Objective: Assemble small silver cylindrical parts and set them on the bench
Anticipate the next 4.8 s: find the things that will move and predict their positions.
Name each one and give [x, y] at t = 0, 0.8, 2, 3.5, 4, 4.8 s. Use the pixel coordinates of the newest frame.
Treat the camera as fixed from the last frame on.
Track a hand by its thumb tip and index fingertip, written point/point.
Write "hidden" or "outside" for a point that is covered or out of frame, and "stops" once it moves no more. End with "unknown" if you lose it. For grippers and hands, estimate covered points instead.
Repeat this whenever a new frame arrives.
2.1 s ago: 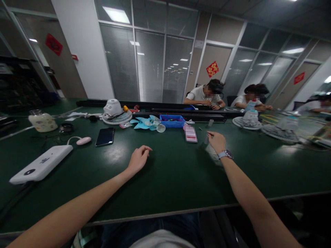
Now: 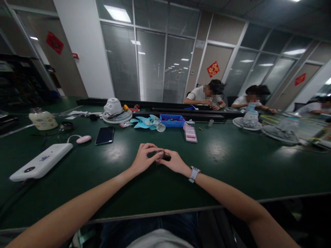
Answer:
small silver metal cylinder: [160, 156] [160, 155] [205, 139] [205, 139] [205, 139] [183, 140]
small dark screw: hidden hidden [153, 154] [206, 134] hidden hidden
right hand: [157, 162]/[156, 153] [157, 162]/[157, 153] [162, 159]/[157, 150] [209, 133]/[209, 132] [207, 134]/[206, 133] [182, 141]/[185, 132]

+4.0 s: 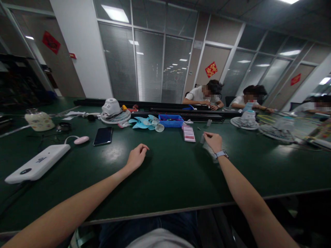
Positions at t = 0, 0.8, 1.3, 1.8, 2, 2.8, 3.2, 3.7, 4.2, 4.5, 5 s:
small silver metal cylinder: [202, 138] [182, 140] [160, 154] [160, 153] [160, 153] [206, 137] stops
small dark screw: hidden hidden [161, 150] [154, 147] [154, 148] [153, 154] [153, 154] [176, 141] [194, 130] [207, 133] [206, 133]
left hand: [145, 148]/[149, 150] [149, 148]/[151, 149] [159, 152]/[160, 148] [154, 146]/[155, 145] unknown
right hand: [205, 134]/[205, 133] [180, 141]/[184, 132] [158, 159]/[159, 142] [158, 160]/[159, 143] [158, 160]/[157, 147] [203, 138]/[207, 134] [180, 142]/[181, 134] [157, 160]/[151, 155] [195, 133]/[194, 131] [209, 133]/[209, 131] [207, 133]/[207, 132]

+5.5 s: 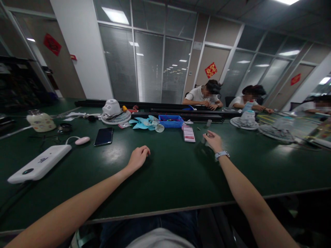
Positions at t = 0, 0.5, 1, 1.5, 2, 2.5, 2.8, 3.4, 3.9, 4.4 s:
small silver metal cylinder: [204, 138] [205, 138] [162, 151] [161, 152] [162, 153] [206, 135] stops
small dark screw: [194, 137] [180, 142] [162, 149] [161, 147] [155, 156] [153, 156] [153, 156] hidden hidden [205, 133]
left hand: [147, 149]/[149, 155] [147, 150]/[149, 155] [156, 151]/[159, 146] [159, 146]/[160, 145] [155, 156]/[155, 154] [148, 148]/[152, 150] [145, 148]/[149, 151] stops
right hand: [204, 135]/[207, 132] [201, 137]/[204, 135] [160, 156]/[160, 147] [158, 160]/[157, 151] [161, 156]/[161, 148] [202, 135]/[204, 134] [200, 135]/[207, 129] [155, 162]/[151, 156] [187, 136]/[186, 133] [206, 134]/[205, 132]

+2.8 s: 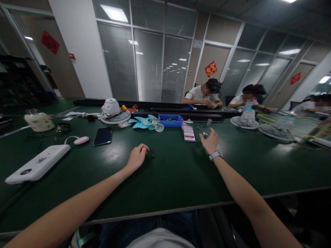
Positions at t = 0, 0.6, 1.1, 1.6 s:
small dark screw: [153, 156] hidden hidden [205, 133]
right hand: [200, 134]/[207, 128] [155, 162]/[151, 156] [187, 135]/[186, 133] [206, 133]/[205, 132]

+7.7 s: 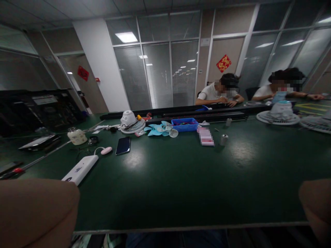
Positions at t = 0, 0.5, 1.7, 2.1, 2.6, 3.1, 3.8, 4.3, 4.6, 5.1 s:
small silver metal cylinder: [223, 140] [223, 140] [173, 159] [173, 161] [198, 143] [221, 140] stops
small dark screw: hidden hidden hidden [168, 159] [168, 163] [168, 163] [168, 165] [218, 133] [219, 133] hidden

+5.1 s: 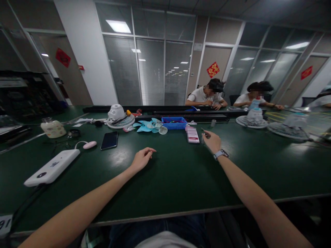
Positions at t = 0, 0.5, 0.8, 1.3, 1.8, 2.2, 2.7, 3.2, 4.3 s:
small silver metal cylinder: [203, 138] [181, 141] [165, 152] [164, 152] [166, 152] [207, 136] stops
small dark screw: hidden hidden hidden [163, 146] [158, 156] [157, 156] [157, 156] [160, 156] [207, 133]
left hand: [152, 151]/[155, 151] [154, 151]/[156, 150] [163, 153]/[164, 148] [161, 146]/[162, 146] [157, 154]/[157, 153] [151, 150]/[155, 150] [148, 150]/[152, 150] [149, 151]/[152, 151] [150, 152]/[154, 152]
right hand: [203, 135]/[204, 131] [180, 143]/[181, 135] [163, 157]/[163, 143] [162, 159]/[162, 146] [165, 155]/[165, 144] [203, 137]/[207, 132] [177, 145]/[177, 137] [163, 156]/[159, 155] [208, 134]/[207, 132]

